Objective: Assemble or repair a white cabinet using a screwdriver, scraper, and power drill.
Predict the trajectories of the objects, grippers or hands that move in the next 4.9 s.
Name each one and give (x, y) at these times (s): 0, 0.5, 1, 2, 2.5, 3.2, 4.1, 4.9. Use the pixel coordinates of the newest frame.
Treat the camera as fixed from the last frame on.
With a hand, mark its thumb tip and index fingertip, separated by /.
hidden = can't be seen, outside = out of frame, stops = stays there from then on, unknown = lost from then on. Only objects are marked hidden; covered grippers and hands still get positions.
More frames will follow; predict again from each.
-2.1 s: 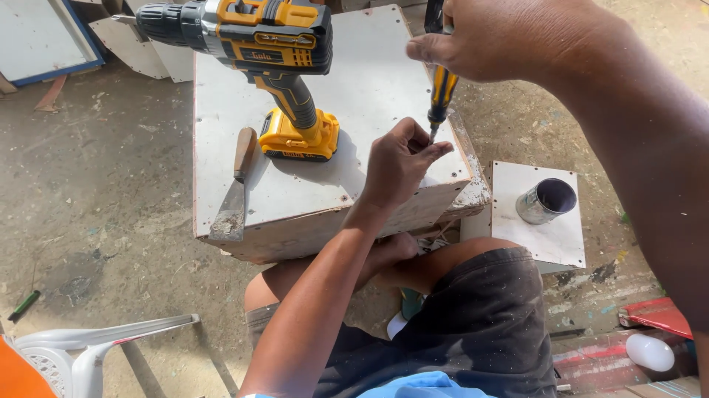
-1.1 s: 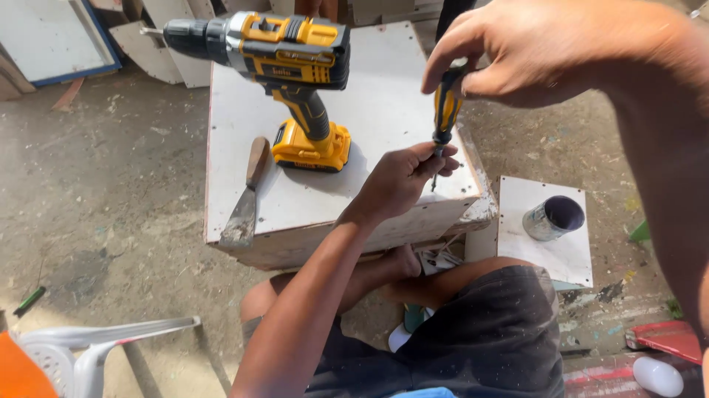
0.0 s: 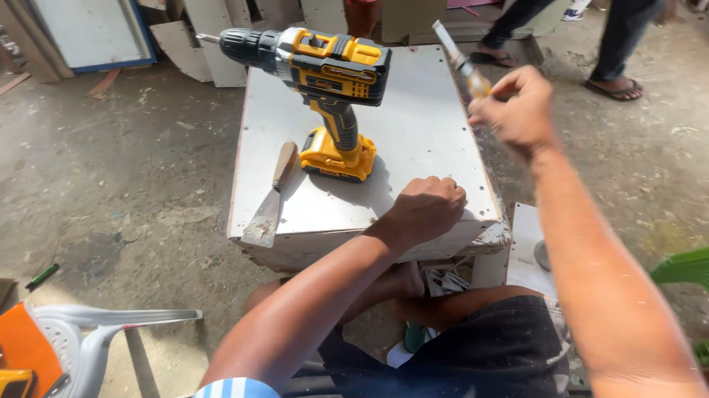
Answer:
yellow and black screwdriver: (468, 71) (411, 133) (427, 121) (387, 120) stops
wooden-handled metal scraper: (275, 191) (275, 191) (263, 181) (537, 198) (507, 221) (501, 238) (463, 212) (463, 198)
left hand: (462, 205)/(448, 209) (358, 201)/(352, 195) (271, 186)/(264, 181) (425, 150)/(429, 139) (420, 183)/(430, 176) (271, 191)/(252, 162) (270, 198)/(268, 171) (267, 197)/(267, 171)
right hand: (476, 101)/(496, 88) (423, 151)/(427, 133) (446, 127)/(454, 111) (549, 205)/(561, 201) (481, 208)/(494, 226) (471, 218)/(468, 228) (470, 195)/(473, 208) (459, 212)/(473, 210)

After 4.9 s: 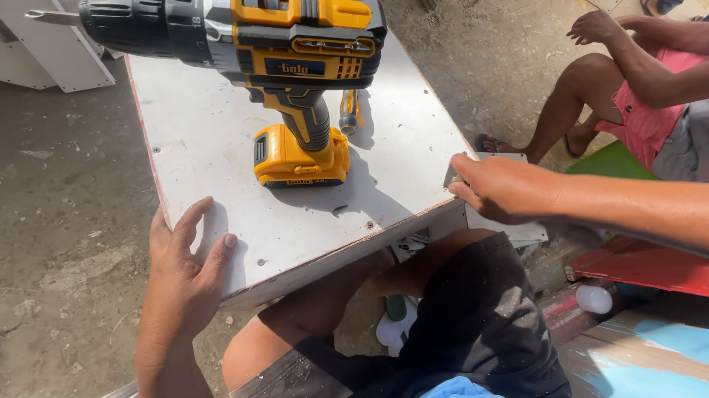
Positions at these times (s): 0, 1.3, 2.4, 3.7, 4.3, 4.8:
wooden-handled metal scraper: (456, 177) (516, 140) (520, 209) (497, 215) (479, 192) (531, 176)
left hand: (225, 242)/(211, 205) (226, 249)/(206, 212) (218, 245)/(202, 207) stops
right hand: (453, 192)/(468, 186) (474, 181)/(478, 182) (456, 184)/(463, 200) (449, 178)/(457, 189) (475, 196)/(476, 190) (476, 198)/(468, 195)

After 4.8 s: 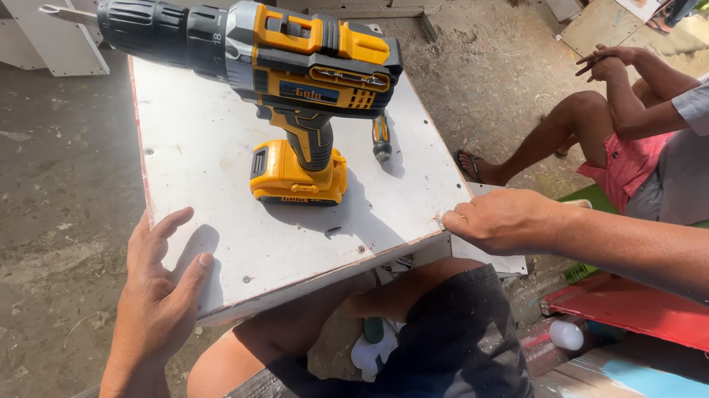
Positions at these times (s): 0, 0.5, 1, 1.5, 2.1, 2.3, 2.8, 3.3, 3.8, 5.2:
wooden-handled metal scraper: (521, 216) (511, 239) (507, 238) (464, 213) (457, 209) (454, 213) (502, 240) (515, 201) (518, 196) (490, 249)
left hand: (203, 262)/(192, 217) (201, 260)/(188, 216) (203, 263)/(191, 215) (198, 264)/(182, 216) (192, 266)/(175, 215) (191, 266)/(172, 214) (189, 267)/(171, 216) (215, 278)/(200, 245) (429, 242)/(420, 239) (420, 247)/(419, 192)
right hand: (466, 231)/(458, 227) (444, 210)/(458, 222) (447, 209)/(455, 224) (441, 221)/(458, 203) (442, 216)/(463, 210) (439, 220)/(465, 204) (437, 209)/(458, 239) (499, 137)/(501, 144) (509, 146)/(499, 144) (441, 208)/(448, 217)

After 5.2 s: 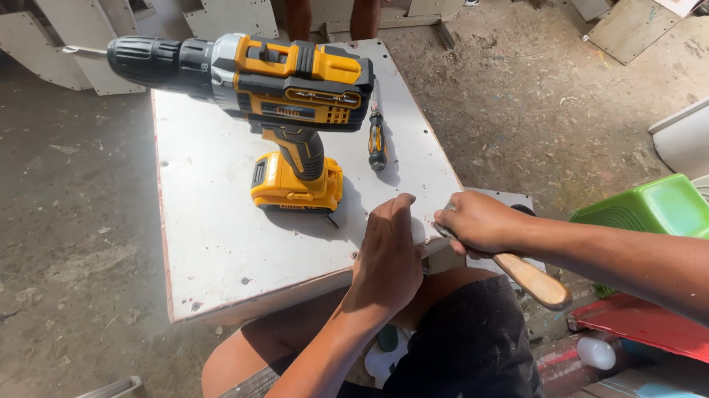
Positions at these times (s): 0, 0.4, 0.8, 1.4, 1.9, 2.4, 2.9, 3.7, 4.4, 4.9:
yellow and black cordless drill: (286, 127) (286, 127) (286, 127) (286, 127) (292, 102) outside (659, 269) (675, 271) (647, 239) (578, 157)
wooden-handled metal scraper: (495, 256) (566, 180) (398, 139) (362, 160) stops
small dark screw: (332, 221) (332, 221) (332, 221) (332, 221) (366, 223) (407, 226) (456, 229) (468, 234) (457, 222) (461, 231)
left hand: (417, 253)/(413, 199) (412, 256)/(434, 234) (397, 387)/(386, 387) (328, 245)/(325, 238) (307, 241)/(310, 231) (308, 237)/(315, 220) (448, 228)/(466, 202) (461, 230)/(477, 212) (448, 224)/(479, 200) (436, 229)/(460, 204)
right hand: (441, 215)/(450, 223) (557, 107)/(543, 119) (389, 97)/(390, 74) (361, 144)/(367, 104) (273, 111)/(290, 89) outside (610, 281)/(602, 240) (618, 283)/(606, 240) (617, 266)/(595, 222) (567, 204)/(537, 172)

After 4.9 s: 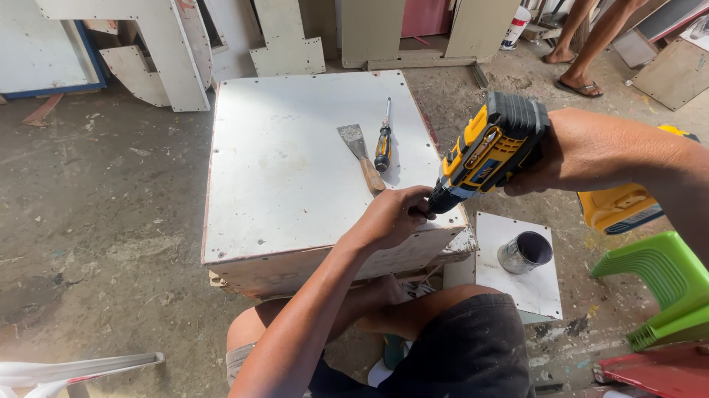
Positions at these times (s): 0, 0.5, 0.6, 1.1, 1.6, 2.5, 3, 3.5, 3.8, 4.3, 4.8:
yellow and black cordless drill: (521, 155) (516, 153) (512, 153) (513, 157) (512, 157) (496, 146) (496, 143) (496, 145) (500, 147) (499, 146) (478, 134)
left hand: (418, 220)/(440, 200) (427, 182)/(432, 132) (479, 156)/(461, 112) (493, 149)/(475, 123) (489, 153)/(472, 125) (474, 136)/(458, 123) (473, 133)/(457, 127) (473, 136)/(457, 128) (480, 138)/(464, 129) (484, 140)/(464, 129) (469, 125)/(451, 122)
right hand: (512, 193)/(493, 169) (513, 188)/(498, 171) (514, 188)/(513, 174) (501, 202)/(497, 200) (502, 205)/(506, 204) (495, 194)/(501, 190) (493, 188)/(482, 189) (495, 190)/(496, 190) (495, 194)/(491, 196) (502, 194)/(497, 193) (487, 177)/(474, 184)

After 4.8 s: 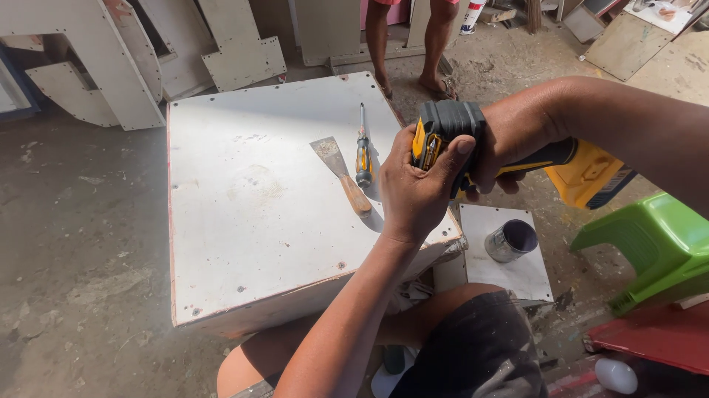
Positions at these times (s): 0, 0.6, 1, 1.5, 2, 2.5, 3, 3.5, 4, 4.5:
yellow and black cordless drill: (471, 144) (476, 168) (486, 151) (605, 103) (540, 159) (242, 159) (273, 163) stops
yellow and black screwdriver: (362, 149) (362, 149) (362, 149) (362, 149) (362, 149) (362, 149) (362, 149) (374, 149) (510, 142) (507, 182)
left hand: (466, 141)/(442, 134) (478, 186)/(439, 155) (474, 167)/(447, 130) (403, 252)/(411, 249) (362, 204)/(320, 169) (238, 108)/(170, 85) (297, 119)/(240, 69) (246, 65)/(167, 31) (418, 208)/(426, 195) (461, 223)/(468, 216)
right hand: (486, 190)/(471, 196) (494, 219)/(486, 214) (498, 209)/(478, 193) (585, 136)/(569, 106) (505, 199)/(497, 90) (227, 179)/(279, 102) (335, 170)/(346, 128) (358, 173)/(362, 152) (529, 116)/(536, 92) (516, 166)/(512, 139)

